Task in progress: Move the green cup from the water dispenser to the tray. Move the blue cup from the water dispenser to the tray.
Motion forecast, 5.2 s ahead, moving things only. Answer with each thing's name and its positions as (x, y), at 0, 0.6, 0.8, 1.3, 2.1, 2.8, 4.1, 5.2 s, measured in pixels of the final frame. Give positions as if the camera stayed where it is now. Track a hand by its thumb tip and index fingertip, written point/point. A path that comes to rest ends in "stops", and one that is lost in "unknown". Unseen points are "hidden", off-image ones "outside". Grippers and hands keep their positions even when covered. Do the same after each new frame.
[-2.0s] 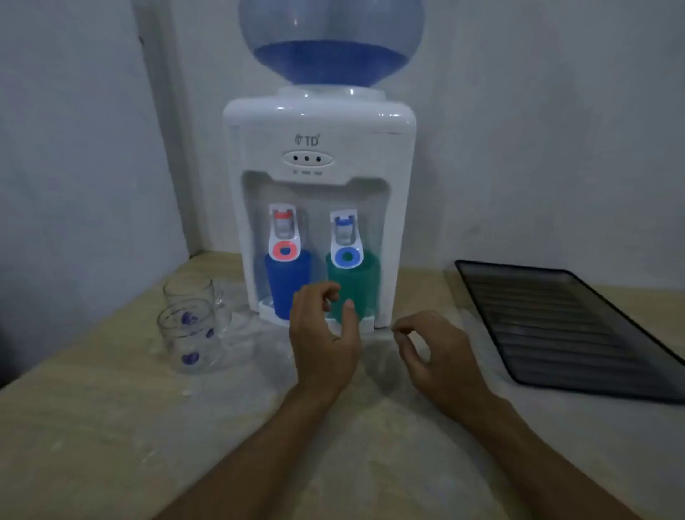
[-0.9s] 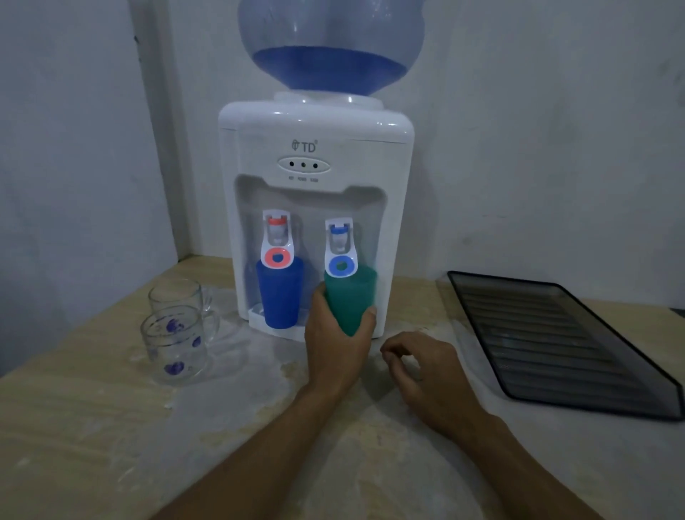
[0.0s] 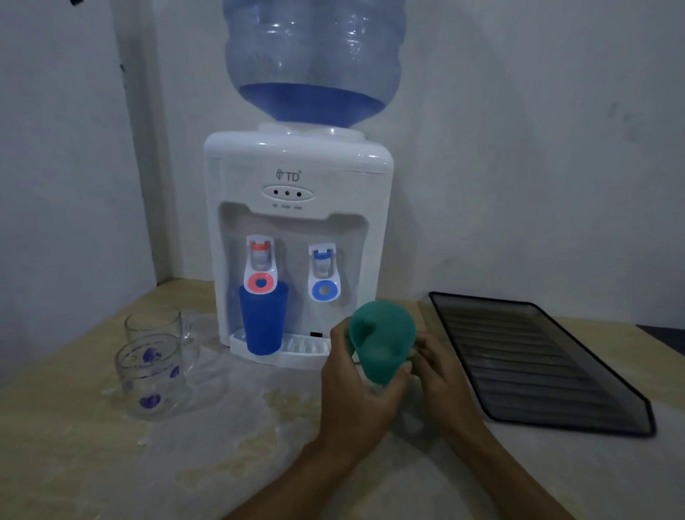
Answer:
green plastic cup: (382, 339) (469, 291) (493, 294) (547, 309) (480, 295) (456, 297) (462, 299) (462, 299)
left hand: (412, 361)/(370, 316) (500, 316)/(456, 272) (524, 312)/(484, 278) (442, 323)/(437, 329) (443, 331)/(439, 340) (442, 328)/(440, 338) (438, 331)/(438, 340) (403, 373)/(395, 344)
right hand: (407, 346)/(397, 337) (491, 311)/(449, 308) (523, 308)/(477, 303) (568, 320)/(555, 320) (486, 297)/(483, 267) (470, 299)/(451, 273) (455, 344)/(470, 313) (423, 386)/(427, 374)

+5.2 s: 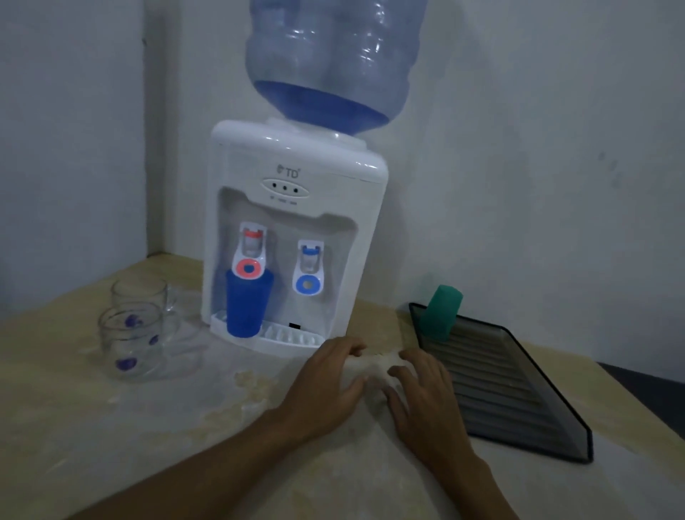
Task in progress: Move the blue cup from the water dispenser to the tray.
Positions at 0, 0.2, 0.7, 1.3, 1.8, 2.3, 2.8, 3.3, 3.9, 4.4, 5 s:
blue plastic cup: (247, 303) (247, 303) (247, 303) (247, 295) (242, 307) (272, 317) (297, 325) (338, 342) (352, 362) (372, 351) (483, 342)
left hand: (369, 372)/(366, 344) (329, 364)/(326, 339) (264, 321)/(257, 306) (273, 298)/(219, 270) (269, 305)/(230, 286) (297, 321)/(256, 296) (322, 336)/(283, 293) (360, 356)/(328, 305) (363, 360)/(336, 307) (366, 365)/(343, 333) (409, 354)/(397, 339)
right hand: (387, 387)/(392, 377) (362, 392)/(367, 380) (269, 368)/(267, 360) (284, 359)/(282, 351) (285, 364)/(281, 356) (288, 367)/(282, 352) (325, 390)/(323, 371) (350, 379)/(358, 341) (356, 396)/(357, 354) (383, 359)/(374, 341) (492, 339)/(488, 338)

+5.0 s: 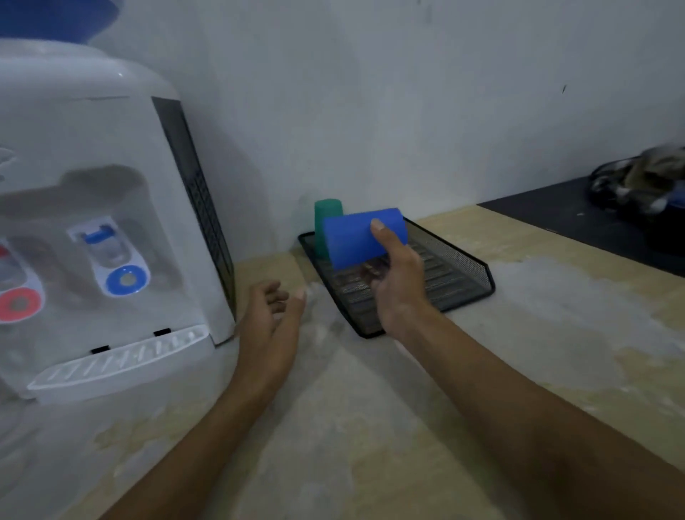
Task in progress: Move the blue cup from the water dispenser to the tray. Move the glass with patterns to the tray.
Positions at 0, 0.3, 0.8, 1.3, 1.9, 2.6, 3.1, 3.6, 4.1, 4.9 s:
blue plastic cup: (365, 237) (408, 231) (364, 247) (340, 248) stops
left hand: (299, 290)/(283, 282) (314, 263)/(296, 271) (313, 267)/(311, 280) (307, 265)/(310, 277) (306, 265)/(308, 276) (305, 268)/(309, 279) (314, 267)/(308, 263) (268, 322)/(260, 310) (136, 421)/(129, 386) outside
right hand: (370, 229)/(368, 230) (412, 220)/(417, 225) (356, 246)/(381, 223) (328, 247)/(350, 221) (328, 253)/(358, 224) (316, 295)/(316, 274) (325, 283)/(312, 271) (302, 302)/(297, 289) (189, 398)/(175, 386) (75, 468)/(57, 455)

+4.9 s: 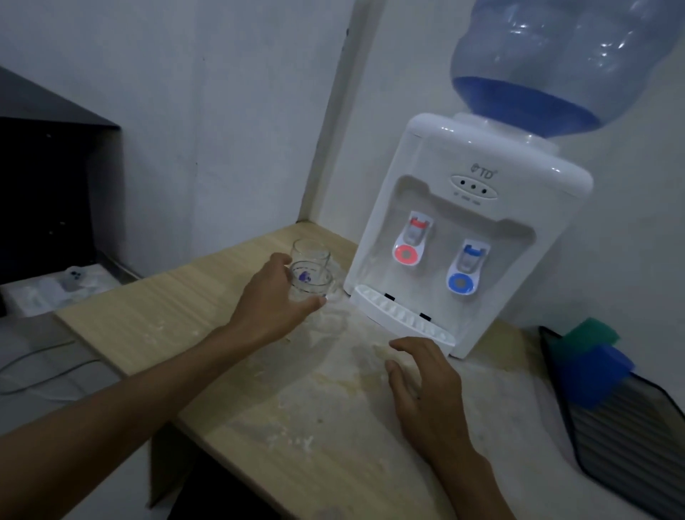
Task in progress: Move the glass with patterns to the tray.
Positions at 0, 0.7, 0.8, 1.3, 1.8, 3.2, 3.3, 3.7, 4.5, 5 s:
glass mug with purple patterns: (307, 287) (339, 286) (364, 289) (528, 356) (572, 373) (626, 368) (625, 374) (670, 405) (612, 409) (614, 409)
left hand: (326, 299)/(291, 260) (361, 306)/(329, 264) (386, 312)/(356, 265) (560, 386)/(528, 332) (611, 408)/(571, 355) (638, 346)/(588, 323) (591, 334)/(563, 330) (530, 377)/(518, 373) (533, 389)/(520, 378) (534, 393)/(522, 383)
right hand: (394, 363)/(392, 349) (455, 345)/(458, 333) (475, 352)/(477, 339) (549, 399)/(572, 371) (545, 404)/(592, 376) (632, 391)/(623, 362) (641, 396)/(637, 368) (681, 418)/outside (589, 410)/(626, 395) (593, 416)/(633, 395)

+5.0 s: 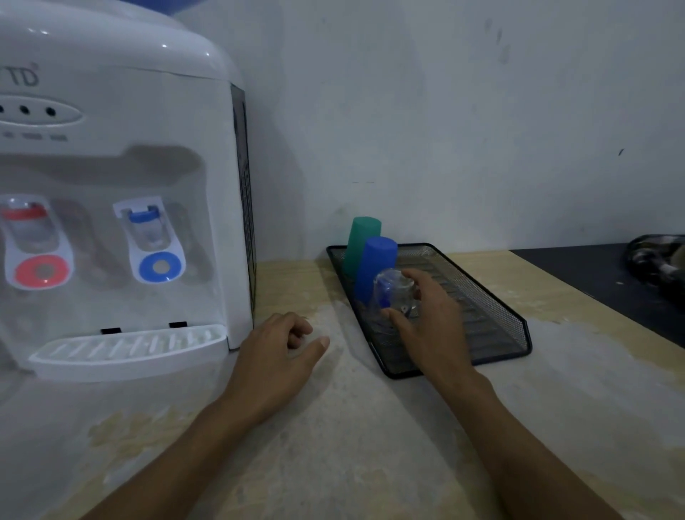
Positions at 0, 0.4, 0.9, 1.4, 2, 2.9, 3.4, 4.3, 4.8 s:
glass mug with purple patterns: (393, 297) (394, 299) (399, 297) (422, 298) (409, 261) (394, 245) stops
left hand: (324, 333)/(313, 328) (325, 336)/(314, 329) (326, 338)/(315, 332) (328, 338)/(315, 332) (324, 327)/(312, 328) (319, 320)/(313, 334) (317, 322)/(311, 336) (293, 310)/(297, 315) (277, 306)/(284, 319)
right hand: (384, 313)/(401, 274) (384, 316)/(403, 276) (390, 312)/(412, 274) (408, 307)/(423, 272) (402, 272)/(409, 246) (398, 254)/(396, 227) (393, 280)/(401, 250) (308, 343)/(309, 321) (305, 311)/(297, 299)

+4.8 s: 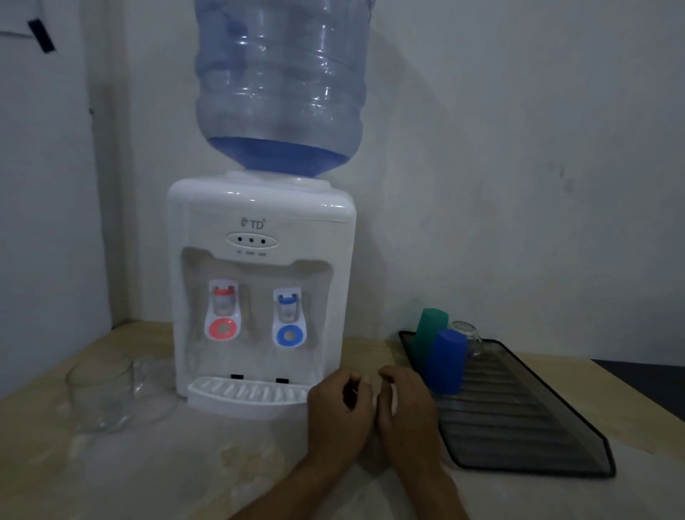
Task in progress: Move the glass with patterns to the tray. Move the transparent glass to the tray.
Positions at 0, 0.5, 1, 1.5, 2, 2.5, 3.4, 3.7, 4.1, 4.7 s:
plain transparent glass mug: (103, 393) (103, 393) (103, 393) (103, 393) (106, 387) (133, 378) (326, 354) (375, 339) (414, 338) (506, 337)
left hand: (365, 379)/(370, 390) (320, 383)/(318, 392) (228, 425)/(226, 433) (148, 379)/(58, 358) (149, 386)/(100, 385) (175, 379)/(124, 369) (362, 369)/(326, 338) (411, 354)/(376, 327) (378, 357)/(389, 364) (408, 409)/(407, 414)
right hand: (385, 387)/(379, 376) (339, 408)/(332, 397) (265, 460)/(256, 457) (273, 453)/(266, 454) (284, 444)/(278, 444) (295, 435)/(290, 436) (334, 393)/(342, 368) (388, 365)/(368, 345) (428, 358)/(411, 340) (511, 358)/(507, 343)

